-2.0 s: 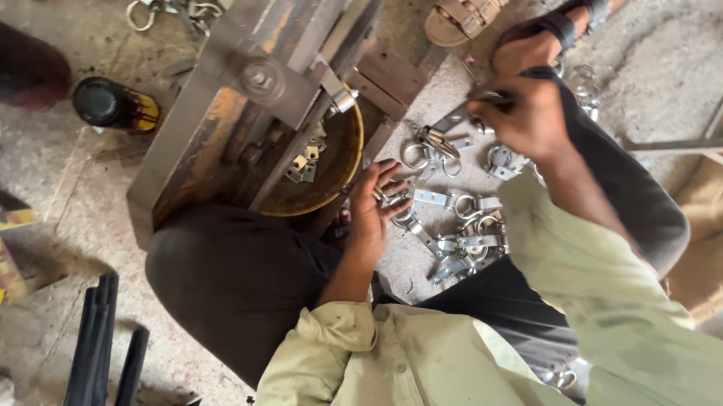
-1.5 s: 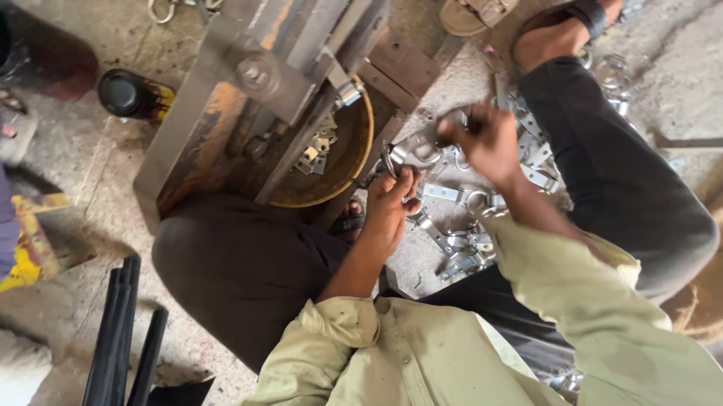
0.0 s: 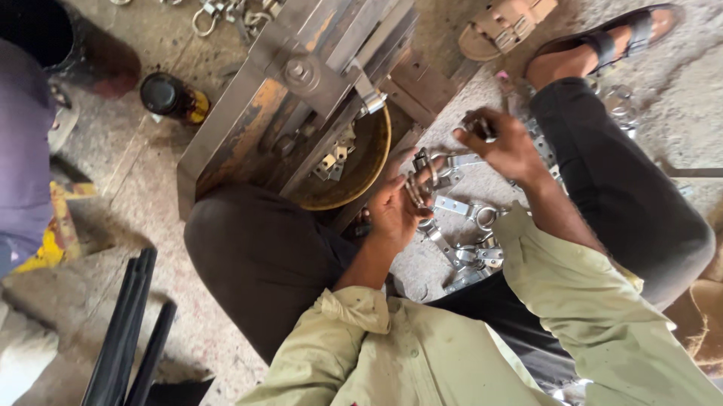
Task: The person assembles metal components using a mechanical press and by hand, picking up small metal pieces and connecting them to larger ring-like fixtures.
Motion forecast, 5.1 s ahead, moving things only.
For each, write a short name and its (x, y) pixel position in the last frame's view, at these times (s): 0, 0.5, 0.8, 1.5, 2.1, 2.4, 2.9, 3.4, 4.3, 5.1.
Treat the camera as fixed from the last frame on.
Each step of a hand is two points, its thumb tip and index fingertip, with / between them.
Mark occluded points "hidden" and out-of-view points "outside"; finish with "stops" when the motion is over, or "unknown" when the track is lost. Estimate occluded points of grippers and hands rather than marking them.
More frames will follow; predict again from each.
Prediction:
bunch of steel ring brackets: (419, 180) (394, 182) (391, 179) (399, 184) (411, 177) (406, 165) (398, 176) (390, 182) (396, 169) (420, 169)
steel ring bracket: (477, 126) (411, 142) (422, 134) (441, 120) (413, 159) (393, 139) hidden hidden hidden hidden
steel ring bracket: (458, 165) (458, 165) (458, 165) (458, 165) (458, 165) (462, 143) (401, 88) hidden hidden hidden
steel ring bracket: (463, 210) (463, 210) (463, 210) (463, 210) (463, 210) (463, 210) (463, 210) (463, 210) (476, 90) hidden
left hand: (399, 178)/(413, 149) (368, 178)/(375, 148) (365, 178)/(378, 143) (374, 175)/(392, 149) (380, 176)/(402, 157) (382, 176)/(404, 150) (381, 163)/(405, 161) (388, 165)/(391, 169) (412, 166)/(400, 156) (434, 186)/(433, 172)
right hand: (456, 138)/(469, 122) (396, 152)/(399, 120) (400, 173)/(415, 106) (443, 130)/(439, 95) (461, 114)/(466, 115) (426, 181)/(431, 166) (441, 114)/(444, 111) (452, 150)/(453, 138) (457, 96)/(470, 80) (434, 121)/(429, 130)

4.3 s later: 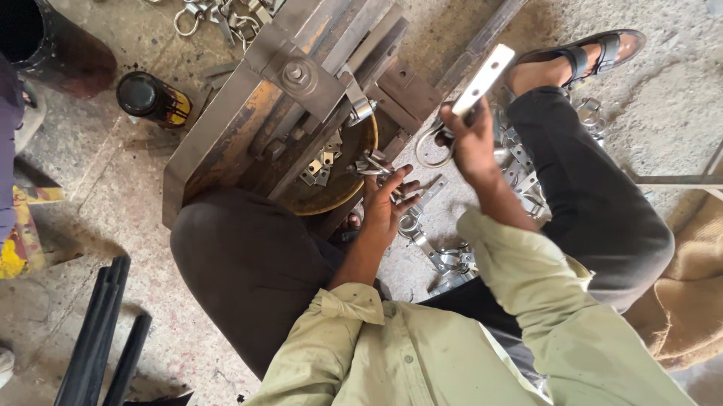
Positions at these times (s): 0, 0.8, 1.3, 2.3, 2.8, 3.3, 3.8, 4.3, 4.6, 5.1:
bunch of steel ring brackets: (384, 177) (409, 177) (369, 169) (360, 175) (347, 180) (351, 184) (356, 187) (367, 189) (368, 188) (370, 183)
steel ring bracket: (427, 196) (427, 196) (425, 194) (377, 194) hidden hidden hidden hidden hidden hidden
steel ring bracket: hidden hidden hidden hidden (396, 194) (425, 171) (404, 193) (397, 218) (390, 202) hidden
steel ring bracket: (420, 239) (420, 239) (420, 239) (420, 239) (420, 239) (420, 239) (420, 239) (420, 239) (420, 243) (438, 121)
left hand: (400, 174)/(388, 164) (422, 195)/(420, 181) (384, 175)/(375, 171) (366, 174)/(371, 171) (354, 178)/(358, 181) (355, 176)/(362, 184) (353, 177)/(368, 176) (369, 179)/(368, 183) (379, 181)/(361, 176) (366, 172)/(371, 173)
right hand: (445, 109)/(456, 95) (419, 134)/(413, 143) (397, 228)/(405, 210) (409, 197)/(397, 180) (401, 204)/(389, 189) (428, 180)/(435, 164) (426, 201)/(415, 184) (433, 214)/(434, 200) (407, 223)/(408, 216) (433, 131)/(440, 124)

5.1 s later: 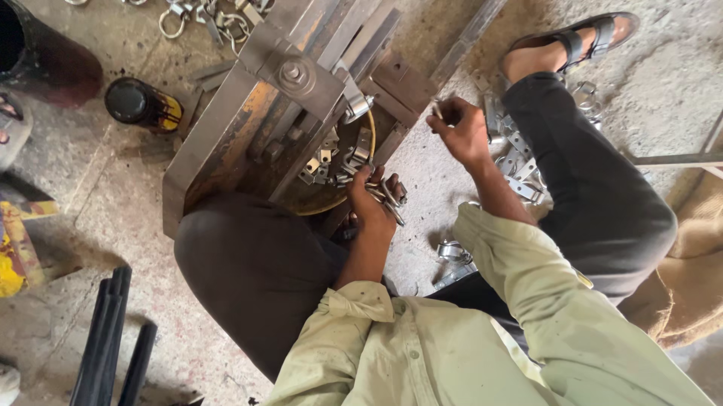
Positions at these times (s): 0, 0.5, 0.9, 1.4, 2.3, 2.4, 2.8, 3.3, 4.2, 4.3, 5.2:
steel ring bracket: (438, 111) (409, 185) hidden hidden hidden hidden hidden hidden hidden hidden hidden
steel ring bracket: hidden hidden hidden (480, 169) (434, 165) (434, 157) (384, 152) hidden hidden hidden hidden
steel ring bracket: hidden hidden hidden hidden hidden hidden (450, 171) (450, 171) (460, 117) (495, 77) (406, 170)
left hand: (366, 167)/(371, 168) (363, 170)/(367, 175) (365, 176)/(361, 173) (364, 177)/(358, 174) (360, 174)/(361, 178) (361, 176)/(364, 179) (360, 172)/(371, 169) (376, 179)/(358, 177) stops
right hand: (432, 120)/(438, 112) (396, 203)/(388, 192) (485, 155)/(510, 140) (449, 174)/(486, 155) (440, 158)/(441, 152) (431, 156)/(434, 149) (399, 187)/(387, 169) (460, 152)/(465, 131) (471, 102)/(472, 90) (500, 81)/(506, 69) (406, 178)/(396, 171)

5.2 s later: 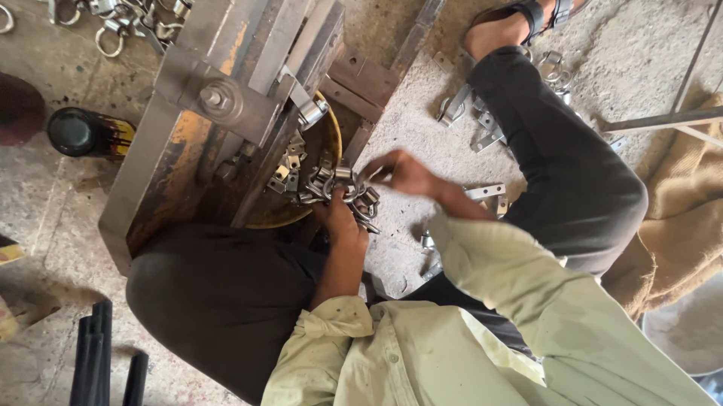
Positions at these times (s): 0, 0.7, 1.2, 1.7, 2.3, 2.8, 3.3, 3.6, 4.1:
steel ring bracket: (455, 106) (435, 109) (423, 130) (360, 148) (375, 132) (383, 156) (384, 152) (383, 166) hidden
steel ring bracket: hidden hidden hidden hidden hidden hidden (460, 145) (410, 109) (372, 131)
right hand: (373, 184)/(363, 178) (419, 128)/(441, 118) (417, 139)/(433, 137) (365, 130)/(363, 139) (377, 133)/(374, 126) (442, 109)/(440, 113) (471, 126)/(467, 133) (424, 113)/(425, 123) (371, 156)/(360, 123)

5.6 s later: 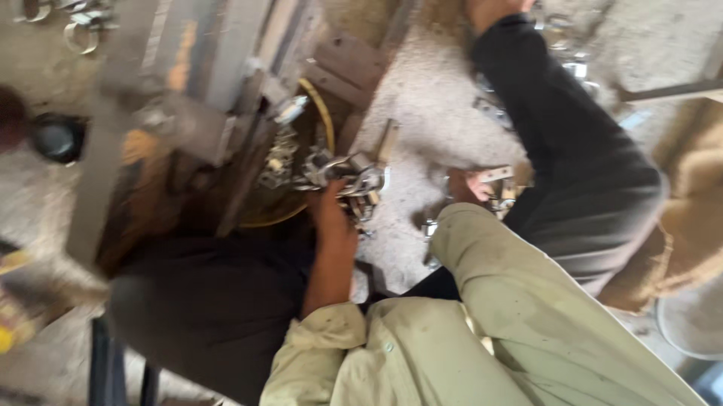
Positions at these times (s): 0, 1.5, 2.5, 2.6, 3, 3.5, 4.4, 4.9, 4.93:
bunch of steel ring brackets: (345, 180) (313, 229) (331, 209) (331, 204) (326, 200) (329, 204) (314, 217) (305, 216) (296, 208)
steel ring bracket: (483, 177) (357, 205) (341, 217) (346, 221) (346, 229) (347, 223) (332, 238) (322, 258) (318, 254)
steel ring bracket: hidden hidden (371, 154) (371, 154) (371, 154) (375, 145) (349, 127) (251, 143) (254, 130)
steel ring bracket: (285, 104) (285, 104) (285, 104) (285, 104) (285, 104) (285, 104) (285, 104) (296, 121) (298, 116)
left hand: (340, 179)/(327, 167) (318, 228)/(303, 210) (326, 206)/(333, 210) (332, 209)/(335, 212) (332, 215)/(332, 215) (331, 213)/(332, 213) (320, 220)/(325, 223) (307, 227)/(312, 225) (310, 238)/(312, 228)
right hand: (473, 165)/(495, 148) (352, 208)/(348, 132) (383, 123)/(375, 114) (400, 107)/(396, 103) (387, 166)/(386, 142) (364, 168)/(373, 141) (395, 112)/(385, 100) (281, 143)/(280, 83) (284, 140)/(286, 81)

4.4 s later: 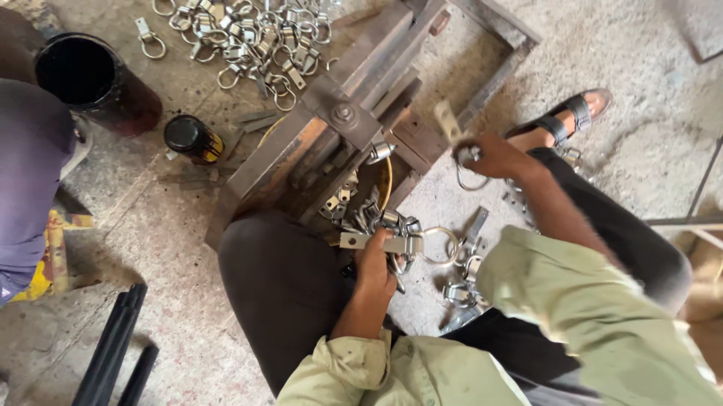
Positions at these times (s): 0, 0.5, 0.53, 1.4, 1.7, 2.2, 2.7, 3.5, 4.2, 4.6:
bunch of steel ring brackets: (382, 229) (386, 218) (383, 209) (377, 227) (380, 226) (378, 221) (384, 204) (382, 222) stops
steel ring bracket: (401, 244) (401, 250) (399, 245) (395, 262) (396, 261) (397, 258) (398, 257) stops
steel ring bracket: (461, 147) (396, 138) (395, 132) (428, 90) (413, 103) (439, 55) outside (419, 101) (407, 110) (399, 123)
steel ring bracket: (381, 150) (386, 154) (387, 151) (424, 189) stops
left hand: (387, 232)/(389, 237) (387, 226)/(389, 228) (387, 235)/(390, 229) (383, 238)/(385, 242) (385, 238)/(385, 239) (386, 237)/(387, 236) (401, 203)/(406, 205) (387, 234)/(388, 237) (392, 233)/(390, 232) (392, 230)/(392, 232)
right hand: (465, 165)/(457, 156) (373, 164)/(384, 124) (375, 164)/(386, 125) (420, 129)/(434, 104) (409, 143)/(423, 113) (421, 96)/(440, 72) (535, 3)/outside (418, 119)/(419, 101) (403, 144)/(415, 113) (391, 153)/(397, 120)

